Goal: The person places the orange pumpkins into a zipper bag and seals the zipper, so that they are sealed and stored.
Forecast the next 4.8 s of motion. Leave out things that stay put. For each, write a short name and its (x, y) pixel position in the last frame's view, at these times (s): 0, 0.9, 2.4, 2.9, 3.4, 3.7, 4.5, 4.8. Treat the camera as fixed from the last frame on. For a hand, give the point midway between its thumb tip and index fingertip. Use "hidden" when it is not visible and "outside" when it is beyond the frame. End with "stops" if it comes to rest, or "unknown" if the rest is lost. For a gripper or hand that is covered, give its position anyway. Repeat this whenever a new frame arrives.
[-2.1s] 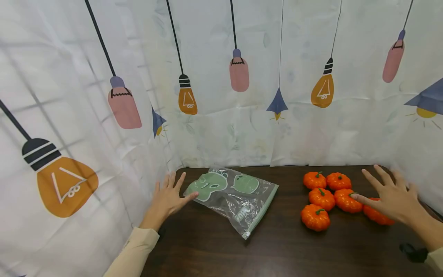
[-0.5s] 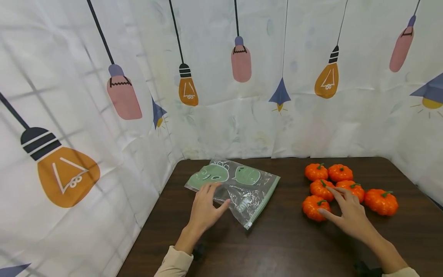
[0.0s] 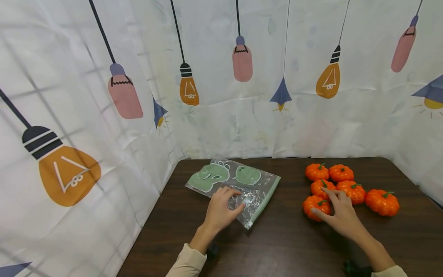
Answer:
clear zipper bag with green print: (237, 189) (237, 187) (235, 184) (235, 184) (235, 182) stops
small orange pumpkin: (316, 208) (316, 208) (317, 208) (317, 209) (312, 206) (308, 203) (296, 195) (292, 188)
left hand: (236, 202) (250, 213) (241, 218) (242, 218) (240, 211) (238, 208) (241, 204) (241, 202)
right hand: (313, 201) (311, 206) (311, 209) (311, 211) (306, 208) (301, 206) (289, 196) (285, 189)

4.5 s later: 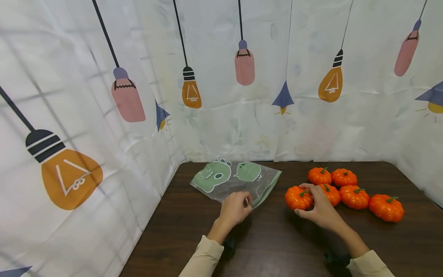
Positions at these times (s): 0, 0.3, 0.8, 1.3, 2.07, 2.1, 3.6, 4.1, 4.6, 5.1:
small orange pumpkin: (299, 199) (294, 191) (287, 190) (282, 192) (278, 194) (278, 194) (273, 199) (272, 198) stops
left hand: (243, 207) (243, 205) (244, 205) (246, 206) (249, 204) (249, 204) (254, 203) stops
right hand: (292, 200) (288, 193) (281, 190) (275, 194) (271, 196) (271, 196) (270, 199) stops

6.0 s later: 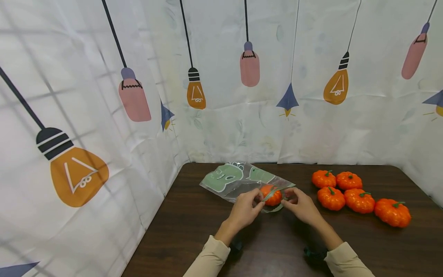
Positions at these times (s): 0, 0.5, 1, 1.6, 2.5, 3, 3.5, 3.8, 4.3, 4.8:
small orange pumpkin: (331, 199) (331, 199) (331, 199) (331, 199) (329, 198) (327, 198) (322, 198) stops
right hand: (278, 199) (296, 195) (311, 189) (324, 185) (324, 190) (323, 193) (319, 197) stops

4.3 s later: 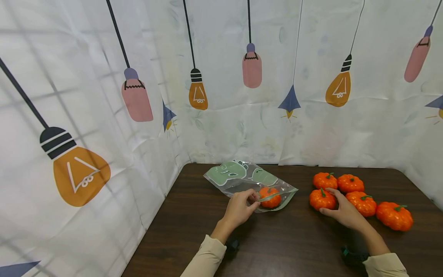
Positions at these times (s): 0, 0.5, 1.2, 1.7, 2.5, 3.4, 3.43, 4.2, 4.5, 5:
small orange pumpkin: (323, 200) (322, 200) (319, 198) (314, 195) (302, 198) (288, 208) (288, 207) (279, 210) (277, 211) (275, 209)
right hand: (318, 201) (317, 201) (315, 199) (311, 196) (299, 199) (285, 208) (284, 208) (275, 211) (273, 211) (269, 210)

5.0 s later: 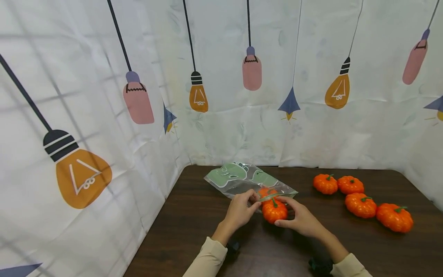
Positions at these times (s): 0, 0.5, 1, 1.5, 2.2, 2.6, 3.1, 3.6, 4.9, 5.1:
small orange pumpkin: (275, 211) (274, 209) (273, 206) (273, 203) (270, 202) (269, 201) (268, 200) (264, 198) stops
right hand: (270, 212) (269, 211) (268, 207) (269, 204) (268, 204) (270, 205) (272, 205) (268, 206) (282, 202) (288, 202)

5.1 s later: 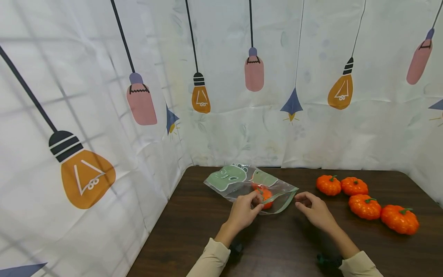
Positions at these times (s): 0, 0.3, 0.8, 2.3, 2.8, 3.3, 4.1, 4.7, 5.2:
small orange pumpkin: (329, 185) (329, 185) (329, 185) (328, 184) (326, 185) (324, 187) (323, 194) (323, 195) (318, 191)
right hand: (291, 203) (300, 201) (316, 196) (325, 185) (323, 185) (322, 187) (320, 193) (320, 194) (317, 191)

